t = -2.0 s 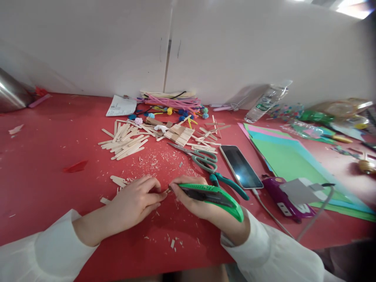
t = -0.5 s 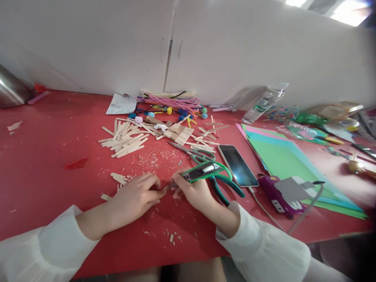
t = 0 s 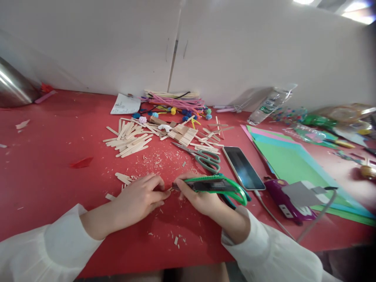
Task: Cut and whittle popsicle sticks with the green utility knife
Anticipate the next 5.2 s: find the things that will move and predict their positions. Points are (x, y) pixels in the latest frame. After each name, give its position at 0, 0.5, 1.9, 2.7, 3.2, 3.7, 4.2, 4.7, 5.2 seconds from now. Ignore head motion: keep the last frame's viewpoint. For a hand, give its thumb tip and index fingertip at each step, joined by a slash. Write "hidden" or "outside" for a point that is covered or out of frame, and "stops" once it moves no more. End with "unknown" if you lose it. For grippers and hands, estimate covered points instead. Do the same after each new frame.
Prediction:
green utility knife: (209, 186) (203, 187) (213, 179) (211, 176) (215, 184) (214, 199) (210, 176) (214, 187) hidden
notched wooden popsicle stick: (169, 190) (169, 191) (178, 194) (173, 190) stops
left hand: (164, 198)/(169, 199) (164, 198)/(170, 198) (169, 210)/(175, 201) (172, 224)/(169, 191) (170, 241)/(178, 203) (170, 239)/(178, 203) (172, 247)/(176, 203) stops
right hand: (178, 179)/(179, 189) (175, 180)/(176, 193) (181, 175)/(181, 183) (182, 179)/(183, 188) (180, 179)/(181, 190) (180, 186)/(179, 200) (181, 175)/(182, 185) (181, 180)/(179, 188) unknown

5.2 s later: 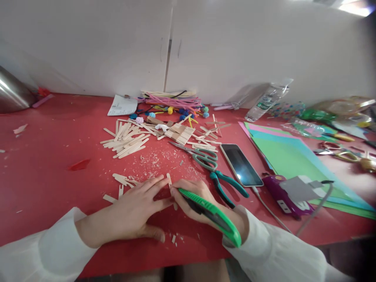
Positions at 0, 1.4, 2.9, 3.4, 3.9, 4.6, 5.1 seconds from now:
green utility knife: hidden (212, 184) (210, 185) (205, 209) (210, 192) (209, 190) (208, 177)

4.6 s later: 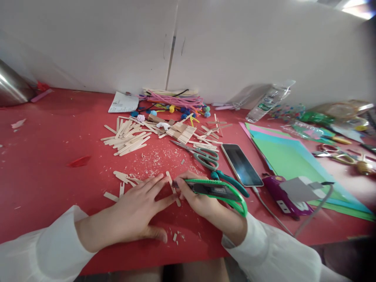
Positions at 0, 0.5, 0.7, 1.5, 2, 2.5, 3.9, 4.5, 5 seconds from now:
green utility knife: (211, 189) (211, 176) (211, 180) (210, 182) (210, 183) (211, 187) (217, 179) (219, 174) (219, 179)
notched wooden popsicle stick: (173, 189) (173, 189) (173, 189) (173, 187) (173, 188) (173, 188) (172, 187) (172, 186) (169, 168)
right hand: (177, 178)/(174, 188) (178, 173)/(181, 185) (178, 175)/(179, 184) (178, 174)/(178, 185) (176, 174)/(178, 184) (177, 176)/(180, 192) (184, 171)/(182, 179) (188, 165)/(186, 172) (187, 166)/(183, 165)

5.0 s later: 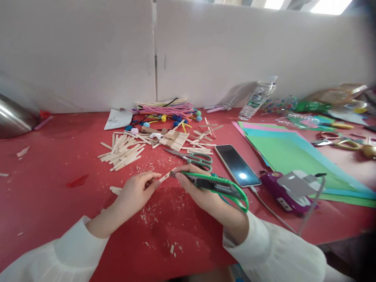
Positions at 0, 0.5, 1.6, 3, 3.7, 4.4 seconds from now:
green utility knife: (210, 184) (200, 188) (207, 201) (208, 186) (174, 198) (178, 192)
notched wooden popsicle stick: (164, 178) (161, 181) (164, 174) (162, 169) (152, 167) (154, 167)
left hand: (160, 180)/(162, 179) (153, 186)/(152, 190) (161, 181)/(158, 187) (164, 176)/(158, 180) (153, 173)/(149, 178) (153, 172)/(151, 179)
right hand: (178, 174)/(175, 174) (174, 184)/(169, 179) (179, 185)/(177, 181) (181, 175)/(180, 174) (180, 186)/(168, 174) (174, 194)/(160, 172)

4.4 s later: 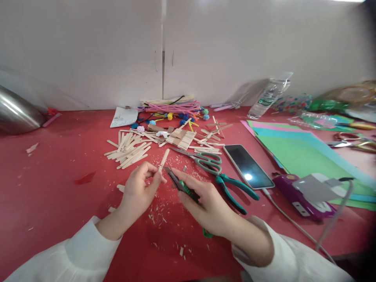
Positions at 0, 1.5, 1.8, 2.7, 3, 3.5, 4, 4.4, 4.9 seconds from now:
green utility knife: (188, 193) (193, 206) (187, 193) (188, 193) (191, 201) (178, 187) (194, 205) (194, 205) (191, 198)
right hand: (183, 194)/(169, 171) (178, 189)/(167, 167) (182, 192)/(172, 169) (182, 193)/(169, 182) (179, 193)/(169, 187) (185, 196)/(175, 181) (179, 191)/(175, 192) (178, 191)/(174, 196) (182, 191)/(178, 195)

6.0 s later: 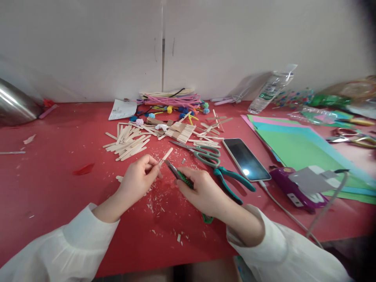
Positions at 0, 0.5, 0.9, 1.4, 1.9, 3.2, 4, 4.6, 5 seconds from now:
green utility knife: (187, 185) (190, 190) (199, 205) (188, 219) (180, 206) stops
left hand: (159, 167)/(156, 170) (161, 165)/(157, 168) (164, 167)/(160, 170) (169, 170)/(164, 172) (162, 167)/(159, 171) stops
right hand: (181, 182)/(177, 186) (179, 182)/(177, 187) (191, 197)/(182, 178) (181, 205)/(171, 174) (175, 195)/(170, 167) (173, 198)/(166, 173) stops

